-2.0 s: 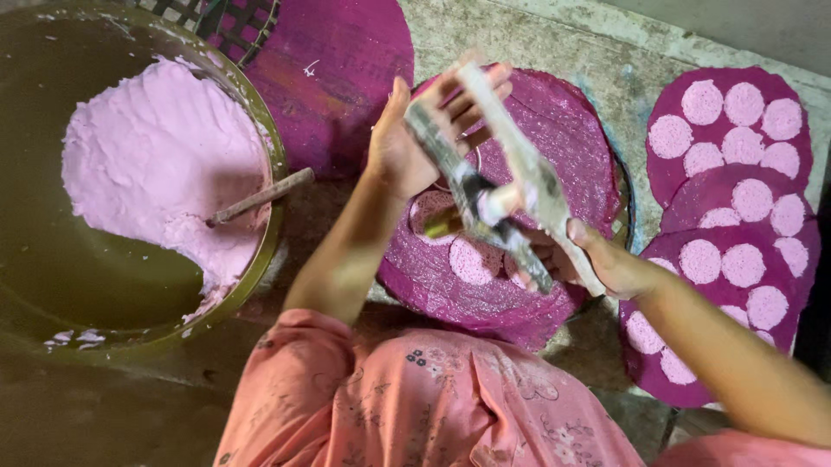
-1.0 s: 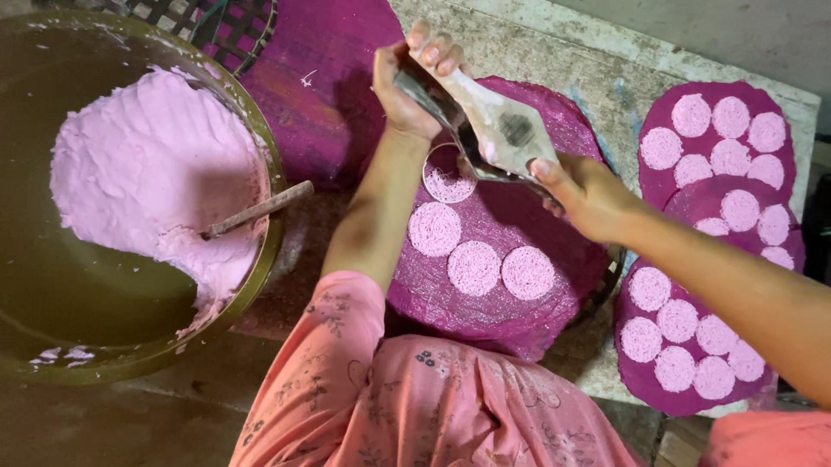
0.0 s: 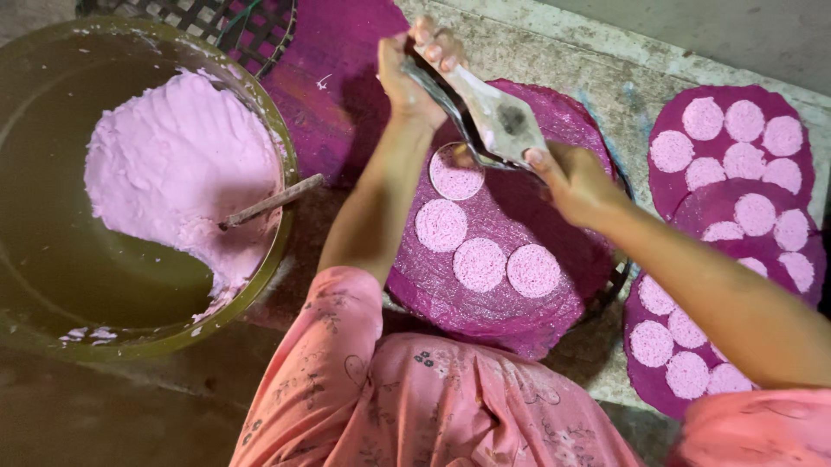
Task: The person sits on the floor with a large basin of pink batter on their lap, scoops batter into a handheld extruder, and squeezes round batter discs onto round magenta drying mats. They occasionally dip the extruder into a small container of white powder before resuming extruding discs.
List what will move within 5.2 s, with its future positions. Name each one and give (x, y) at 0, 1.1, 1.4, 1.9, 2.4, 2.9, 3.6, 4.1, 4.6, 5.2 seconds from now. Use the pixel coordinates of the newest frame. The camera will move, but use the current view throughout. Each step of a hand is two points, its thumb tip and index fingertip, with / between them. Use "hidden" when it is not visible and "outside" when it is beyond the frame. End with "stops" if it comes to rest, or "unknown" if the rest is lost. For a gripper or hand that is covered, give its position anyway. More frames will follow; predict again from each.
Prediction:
handheld lever extruder with brass barrel: (493, 127) (689, 286) (691, 282) (696, 264) (693, 258) (704, 263) (713, 142) (644, 170) (486, 186) (460, 173)
small white ring mold: (457, 171) (457, 171) (457, 171) (457, 171) (476, 180) (508, 130) (508, 130) (430, 195) stops
stack of round magenta mesh mats: (500, 214) (483, 209) (473, 203) (511, 221) stops
left hand: (406, 21)/(422, 36) (562, 283)/(562, 247) (562, 247)/(559, 235) (580, 212)/(571, 188) (481, 207)/(464, 134) (512, 120)/(468, 59) (419, 239)/(359, 220) (428, 238)/(433, 215) (341, 91)/(398, 115) (346, 98)/(376, 126)
right hand: (530, 151)/(529, 171) (650, 302)/(668, 267) (668, 297)/(649, 262) (675, 284)/(651, 254) (670, 282)/(647, 258) (680, 292)/(670, 251) (689, 182)/(676, 159) (658, 238)/(609, 209) (533, 185)/(530, 238) (501, 180)/(523, 210)

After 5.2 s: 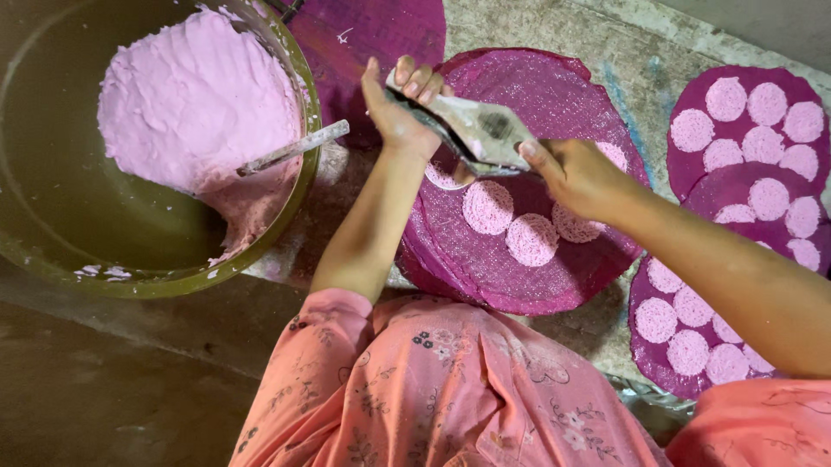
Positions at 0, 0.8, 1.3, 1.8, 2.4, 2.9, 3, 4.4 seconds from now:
handheld lever extruder with brass barrel: (480, 136) (536, 120) (492, 296) (440, 311) (278, 181) (106, 170) (83, 185) (87, 186)
long batter spatula: (293, 148) (293, 148) (293, 148) (293, 148) (272, 156) (254, 162) (301, 176) (331, 235)
left hand: (369, 51)/(399, 82) (414, 40)/(466, 52) (488, 317)/(516, 264) (389, 302)/(399, 287) (271, 234)/(280, 218) (142, 190)/(130, 177) (116, 186)/(86, 168) (114, 178)/(89, 160)
right hand: (523, 145)/(540, 179) (592, 133)/(589, 166) (570, 344)/(608, 271) (584, 397)/(576, 359) (335, 178)/(281, 149) (280, 163)/(258, 131) (324, 166)/(311, 146) (360, 237)/(342, 226)

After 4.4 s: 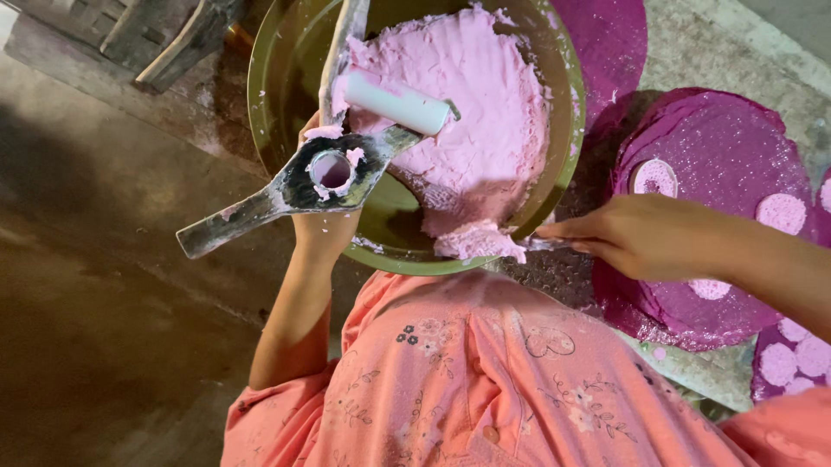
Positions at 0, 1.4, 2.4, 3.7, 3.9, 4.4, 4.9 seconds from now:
handheld lever extruder with brass barrel: (340, 158) (410, 118) (423, 103) (396, 54) (391, 36) (390, 27) (386, 59)
long batter spatula: (539, 243) (574, 132) (589, 113) (556, 71) (484, 119) (469, 134) (517, 126)
left hand: (366, 155)/(347, 134) (449, 134)/(442, 129) (437, 109)/(438, 49) (427, 76)/(423, 37) (407, 57)/outside (400, 28)/outside (376, 61)/outside
right hand: (576, 250)/(540, 234) (674, 174)/(643, 131) (668, 179)/(647, 144) (573, 120)/(561, 73) (486, 152)/(485, 96) (474, 166)/(466, 125) (532, 145)/(501, 121)

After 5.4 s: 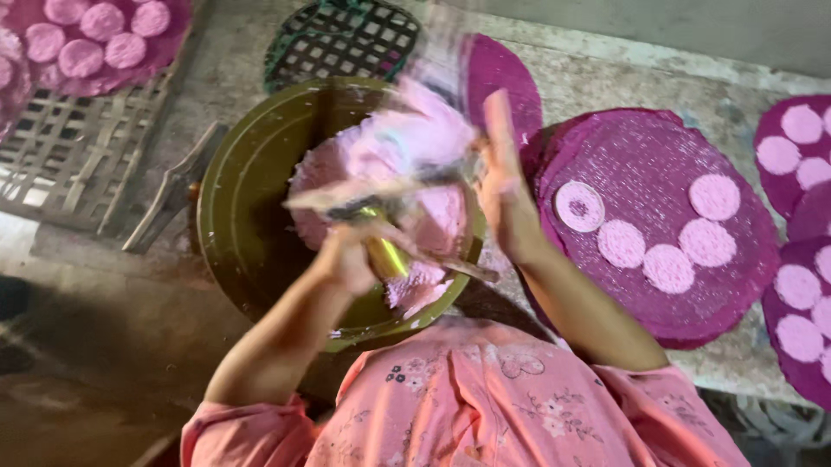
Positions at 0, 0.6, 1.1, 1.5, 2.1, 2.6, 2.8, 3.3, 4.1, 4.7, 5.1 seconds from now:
handheld lever extruder with brass barrel: (383, 188) (574, 305) (745, 215) (683, 230) (630, 184) (676, 197) (774, 218) (815, 263) outside (666, 269) (633, 204)
small white ring mold: (579, 206) (579, 206) (579, 206) (579, 206) (579, 206) (579, 206) (579, 206) (579, 206) (605, 234) (598, 230) (598, 230)
stack of round magenta mesh mats: (652, 227) (652, 227) (652, 227) (652, 227) (652, 227) (652, 227) (652, 227) (668, 224) (675, 223) stops
left hand: (390, 235)/(404, 207) (566, 324)/(564, 294) (712, 249)/(749, 185) (616, 118)/(657, 90) (535, 98)/(554, 93) (558, 109)/(546, 100) (546, 149)/(539, 130) (553, 249)/(524, 201) (595, 273)/(583, 185) (584, 148)/(659, 134) (533, 113)/(557, 123)
right hand: (510, 181)/(509, 100) (641, 371)/(667, 324) outside/(717, 243) (746, 245)/(684, 267) (682, 201)/(653, 249) (758, 239)/(669, 219) outside/(724, 240) outside/(743, 281) outside/(760, 304) (715, 286)/(655, 321) (682, 228)/(677, 274)

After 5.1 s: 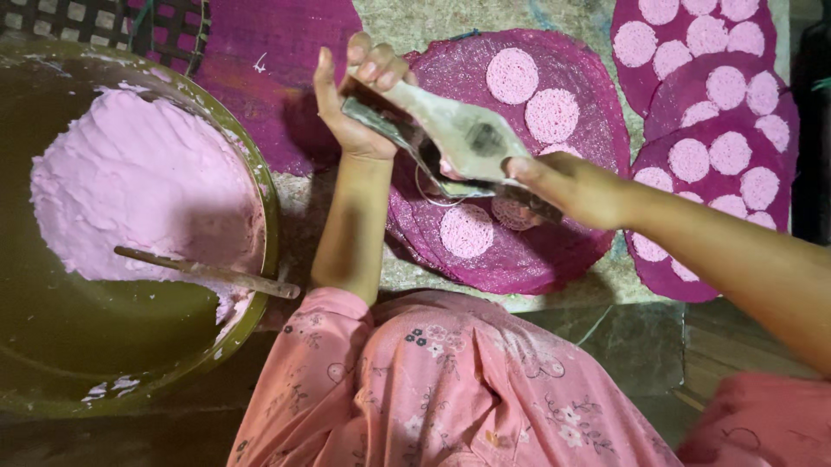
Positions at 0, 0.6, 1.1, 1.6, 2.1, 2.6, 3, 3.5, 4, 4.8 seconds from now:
handheld lever extruder with brass barrel: (465, 147) (470, 135) (478, 133) (455, 126) (604, 153) (627, 180) (649, 190) (540, 166) (508, 138) (534, 131)
small white ring mold: (443, 179) (443, 179) (443, 179) (443, 179) (441, 177) (443, 173) (492, 147) (494, 157) stops
left hand: (322, 53)/(353, 63) (346, 26)/(370, 48) (358, 39)/(381, 57) (342, 24)/(380, 34) (440, 213)/(431, 126) (444, 206)/(432, 122) (488, 182)/(489, 98) (479, 42)/(504, 51) (429, 36)/(435, 66) (462, 25)/(466, 55)
right hand: (518, 165)/(531, 207) (509, 155)/(510, 160) (516, 152)/(527, 177) (498, 160)/(494, 159) (626, 224)/(575, 196) (648, 240)/(595, 207) (659, 253)/(621, 205) (583, 182)/(559, 226) (552, 153)/(553, 186) (574, 147)/(578, 155)

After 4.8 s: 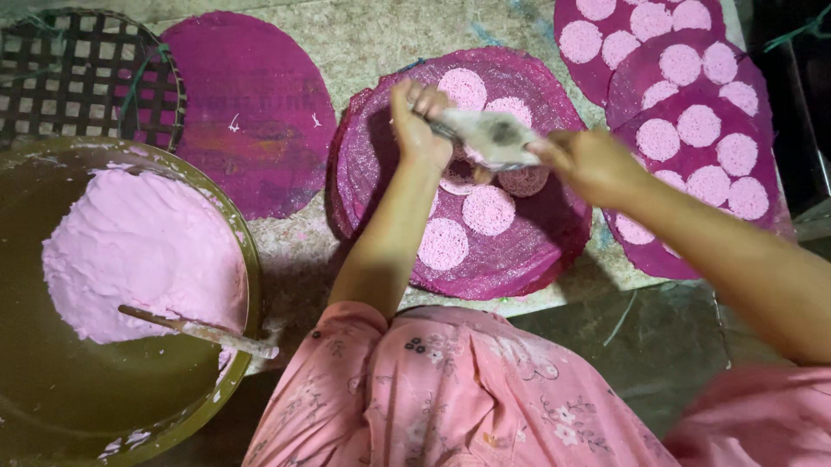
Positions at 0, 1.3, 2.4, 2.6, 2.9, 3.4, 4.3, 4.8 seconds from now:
handheld lever extruder with brass barrel: (493, 137) (702, 203) (699, 210) (695, 204) (686, 200) (682, 201) (422, 333) (321, 400)
left hand: (406, 56)/(415, 81) (482, 169)/(481, 166) (458, 173)/(465, 168) (448, 180)/(456, 175) (449, 186)/(468, 180) (480, 181)/(478, 177) (435, 342)/(440, 322) (280, 338)/(284, 357)
right hand: (535, 146)/(544, 152) (712, 260)/(641, 253) (705, 260)/(639, 253) (699, 256)/(635, 247) (691, 249)/(629, 243) (687, 251)/(629, 244) (495, 360)/(492, 292) (345, 435)/(354, 396)

